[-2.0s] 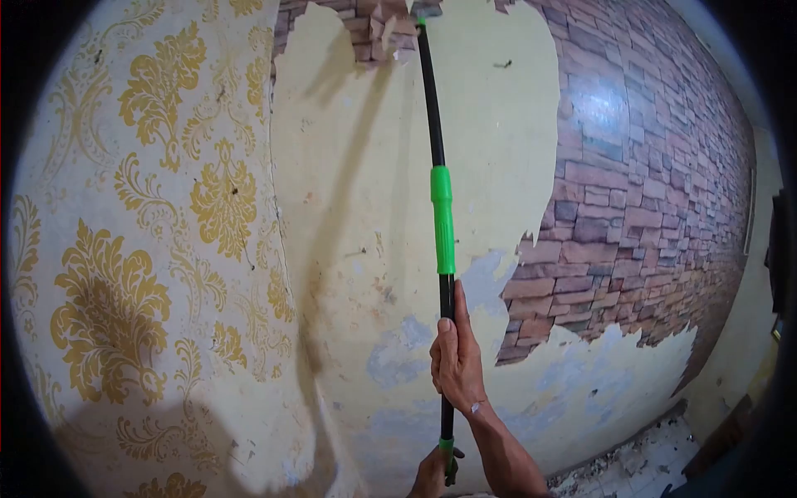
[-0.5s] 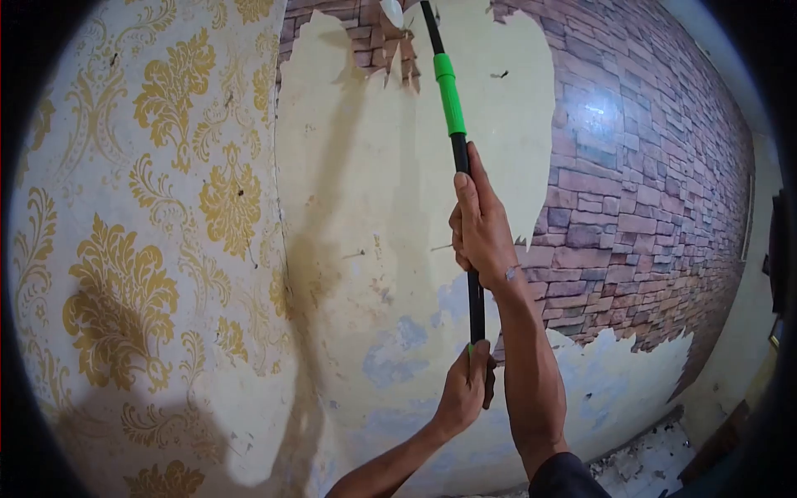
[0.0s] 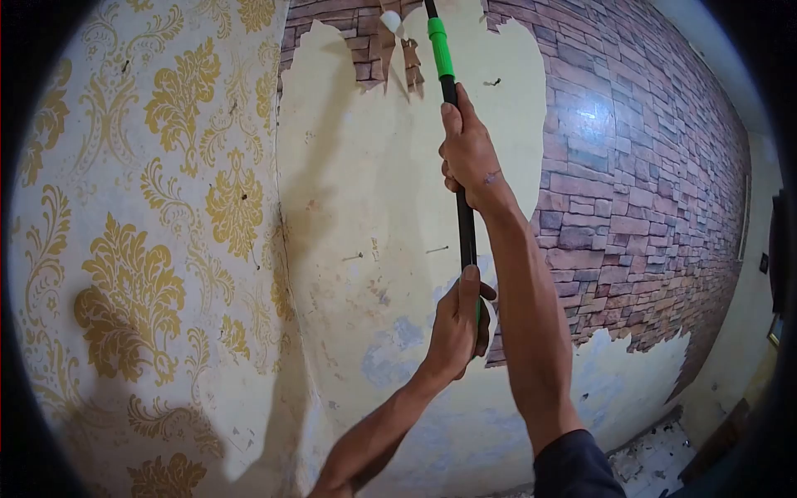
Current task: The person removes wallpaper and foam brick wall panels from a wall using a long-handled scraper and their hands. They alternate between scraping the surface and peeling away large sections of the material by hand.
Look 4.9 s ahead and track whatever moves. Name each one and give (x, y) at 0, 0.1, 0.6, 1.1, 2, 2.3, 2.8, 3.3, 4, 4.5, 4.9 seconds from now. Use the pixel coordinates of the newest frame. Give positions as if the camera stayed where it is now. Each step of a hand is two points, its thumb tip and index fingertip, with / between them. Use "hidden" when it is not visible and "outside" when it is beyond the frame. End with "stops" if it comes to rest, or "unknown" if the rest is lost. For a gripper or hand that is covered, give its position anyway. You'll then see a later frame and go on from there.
green and black long-handled scraper: (441, 47) (444, 50) outside (452, 73) outside (455, 51) outside outside (481, 11) outside outside
curled brick-pattern wallpaper strip: (401, 44) (403, 39) outside (368, 27) (389, 34) (401, 36) stops
left hand: (463, 279)/(488, 304) (467, 282)/(496, 301) (453, 117)/(489, 134) (481, 341)/(498, 334) (476, 147)/(497, 154) (474, 336)/(499, 327) (480, 149)/(522, 162) (531, 185)/(576, 192) (531, 279)/(567, 275) (549, 245)/(582, 250) (567, 172)/(594, 188)
right hand: (446, 110)/(458, 99) (452, 114)/(461, 99) outside/(421, 2) (463, 150)/(473, 127) (443, 17)/(446, 16) (469, 143)/(471, 108) (453, 16)/outside (470, 23)/(464, 21) (498, 79)/(500, 52) (501, 61)/(500, 42) (486, 42)/(483, 30)

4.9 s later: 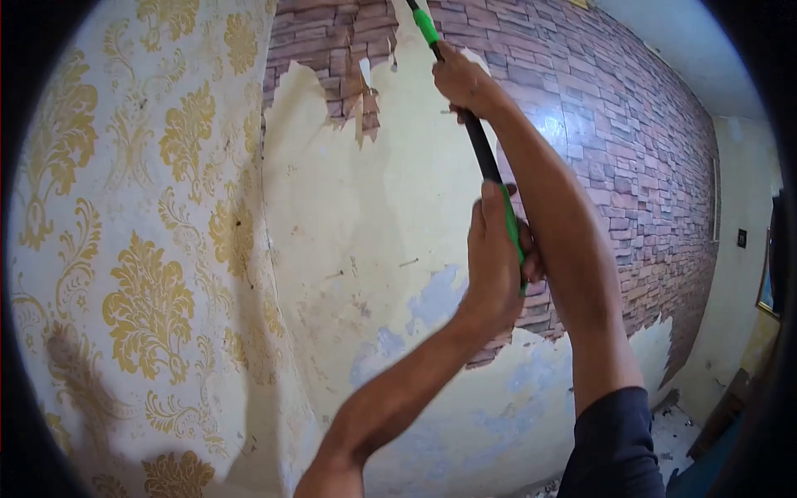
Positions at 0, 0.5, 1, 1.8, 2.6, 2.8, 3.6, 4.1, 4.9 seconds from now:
green and black long-handled scraper: (426, 26) (412, 13) (404, 6) outside (410, 4) (406, 7) (435, 153) (425, 206) (401, 70)
left hand: (490, 182)/(522, 191) (455, 132)/(492, 146) (442, 115)/(480, 127) (437, 80)/(460, 103) (437, 106)/(457, 123) (429, 90)/(440, 113) (458, 373)/(464, 372) (449, 402)/(459, 408) (440, 249)/(459, 250)
right hand: (437, 79)/(435, 68) (417, 49)/(419, 45) (412, 39)/(412, 40) (415, 28)/(415, 24) (415, 57)/(414, 53) (413, 47)/(409, 48) (449, 295)/(461, 259) (439, 332)/(451, 302) (419, 159)/(428, 132)

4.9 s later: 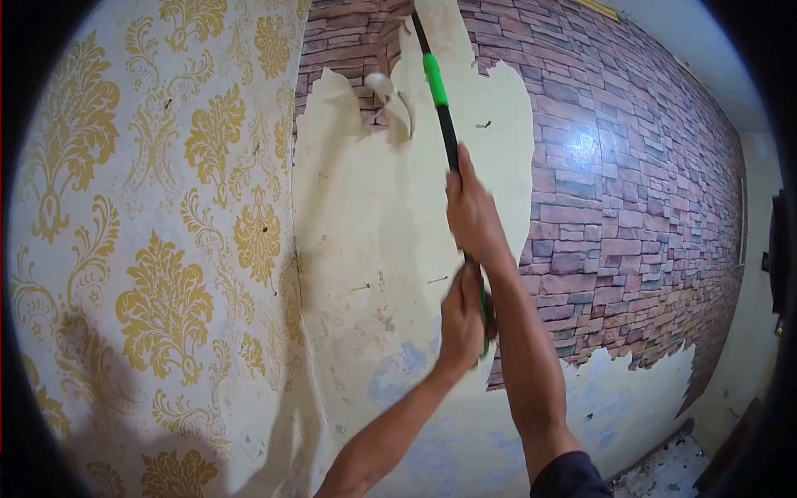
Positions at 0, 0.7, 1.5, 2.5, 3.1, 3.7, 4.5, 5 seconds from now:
green and black long-handled scraper: (436, 81) (420, 34) (421, 34) (404, 7) (486, 283) (472, 260) (485, 244) (495, 379)
curled brick-pattern wallpaper strip: (394, 92) (373, 123) (386, 193) stops
left hand: (471, 270)/(491, 272) (459, 173)/(486, 193) (464, 166)/(486, 187) (454, 169)/(460, 172) (451, 476)/(451, 470) (461, 478)/(469, 483) (448, 431)/(439, 411) (422, 382)/(382, 354)
right hand: (453, 174)/(463, 147) (442, 103)/(446, 87) (433, 89)/(443, 83) (421, 85)/(434, 72) (485, 399)/(499, 373) (468, 373)/(480, 345) (485, 355)/(497, 329) (488, 468)/(500, 448)

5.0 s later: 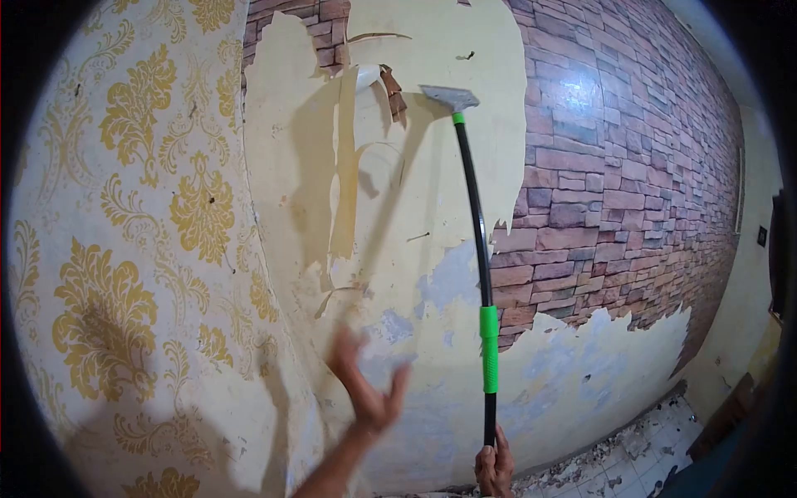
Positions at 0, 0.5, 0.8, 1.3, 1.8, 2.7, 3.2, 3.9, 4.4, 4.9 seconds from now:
green and black long-handled scraper: (489, 349) (518, 373) (542, 374) (521, 353) (391, 341) (365, 160) (331, 8) outside outside outside
curled brick-pattern wallpaper strip: (351, 139) (350, 137) (287, 196) hidden hidden hidden hidden hidden hidden hidden
long brick-pattern wallpaper strip: (331, 32) (331, 32) (331, 32) (331, 32) (331, 32) (314, 12) (320, 5) outside outside outside
left hand: (404, 367)/(353, 337) (345, 88)/(328, 67) (254, 89)/(259, 88) outside/(375, 487) (428, 481)/(430, 469) (401, 405)/(411, 383) (381, 263)/(411, 281) (385, 127)/(410, 164) (379, 151)/(411, 175) (387, 163)/(424, 187)
right hand: (485, 448)/(498, 426) (496, 475)/(508, 458) (519, 474)/(523, 464) (499, 459)/(499, 441) (398, 448)/(397, 436) (380, 288)/(395, 245) (351, 93)/(373, 72) (350, 10)/outside (355, 17)/(358, 12) (354, 19)/(374, 6)

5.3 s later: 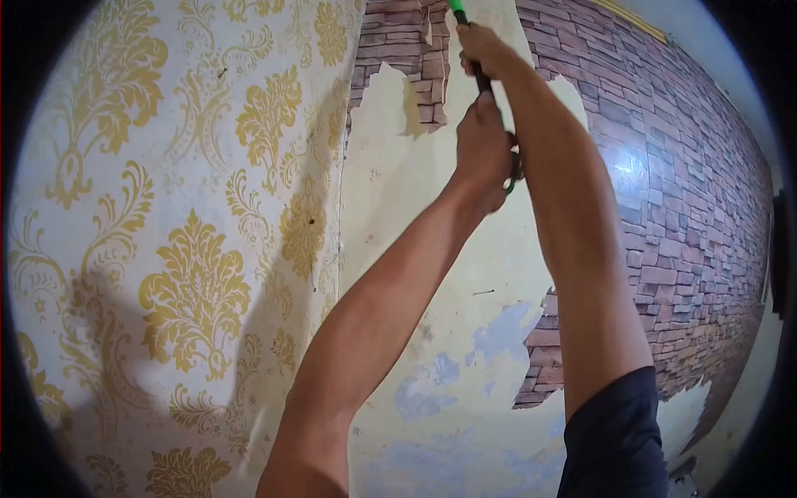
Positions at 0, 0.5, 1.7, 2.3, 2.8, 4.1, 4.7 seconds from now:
green and black long-handled scraper: (456, 4) (484, 71) (590, 391) (452, 337) (426, 324) (433, 112) (425, 50)
long brick-pattern wallpaper strip: (431, 65) (441, 63) (402, 175) hidden hidden hidden hidden
left hand: (487, 94)/(509, 117) (459, 174)/(407, 148) (346, 292)/(333, 263) outside (454, 489)/(459, 482) (460, 336)/(478, 361) (455, 213)/(475, 253)
right hand: (452, 26)/(455, 39) (516, 178)/(519, 152) (552, 485)/(567, 466) (448, 437)/(464, 408) (416, 425)/(435, 396) (441, 193)/(452, 175) (428, 97)/(442, 83)

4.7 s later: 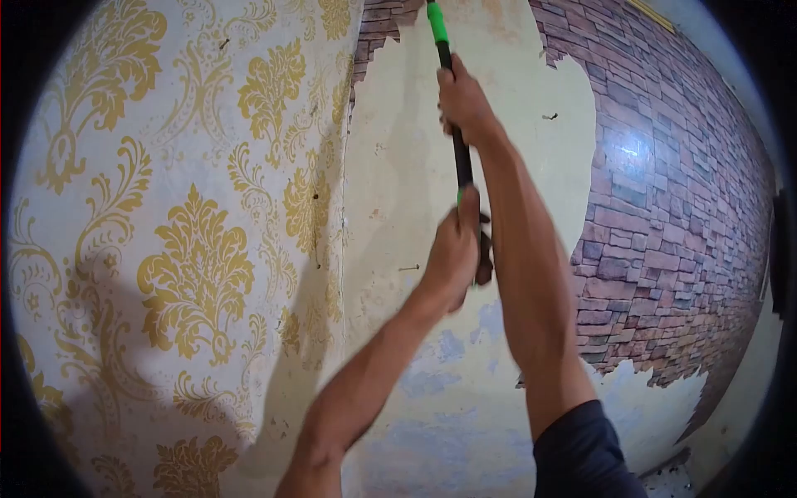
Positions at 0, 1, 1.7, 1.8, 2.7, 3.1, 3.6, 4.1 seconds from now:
green and black long-handled scraper: (437, 22) (450, 13) outside (434, 9) outside outside (450, 126) (509, 314)
left hand: (468, 187)/(487, 228) (485, 206)/(500, 213) (457, 109)/(466, 113) (459, 178)/(462, 167) (467, 80)/(481, 82) (463, 68)/(475, 68) (428, 337)/(430, 318) (422, 328)/(433, 325)
right hand: (438, 70)/(452, 57) (453, 71)/(461, 56) (434, 34)/(433, 39) (439, 66)/(440, 67) (432, 12)/(433, 23) (433, 9)/(437, 22) (443, 229)/(454, 204) (497, 416)/(511, 391)

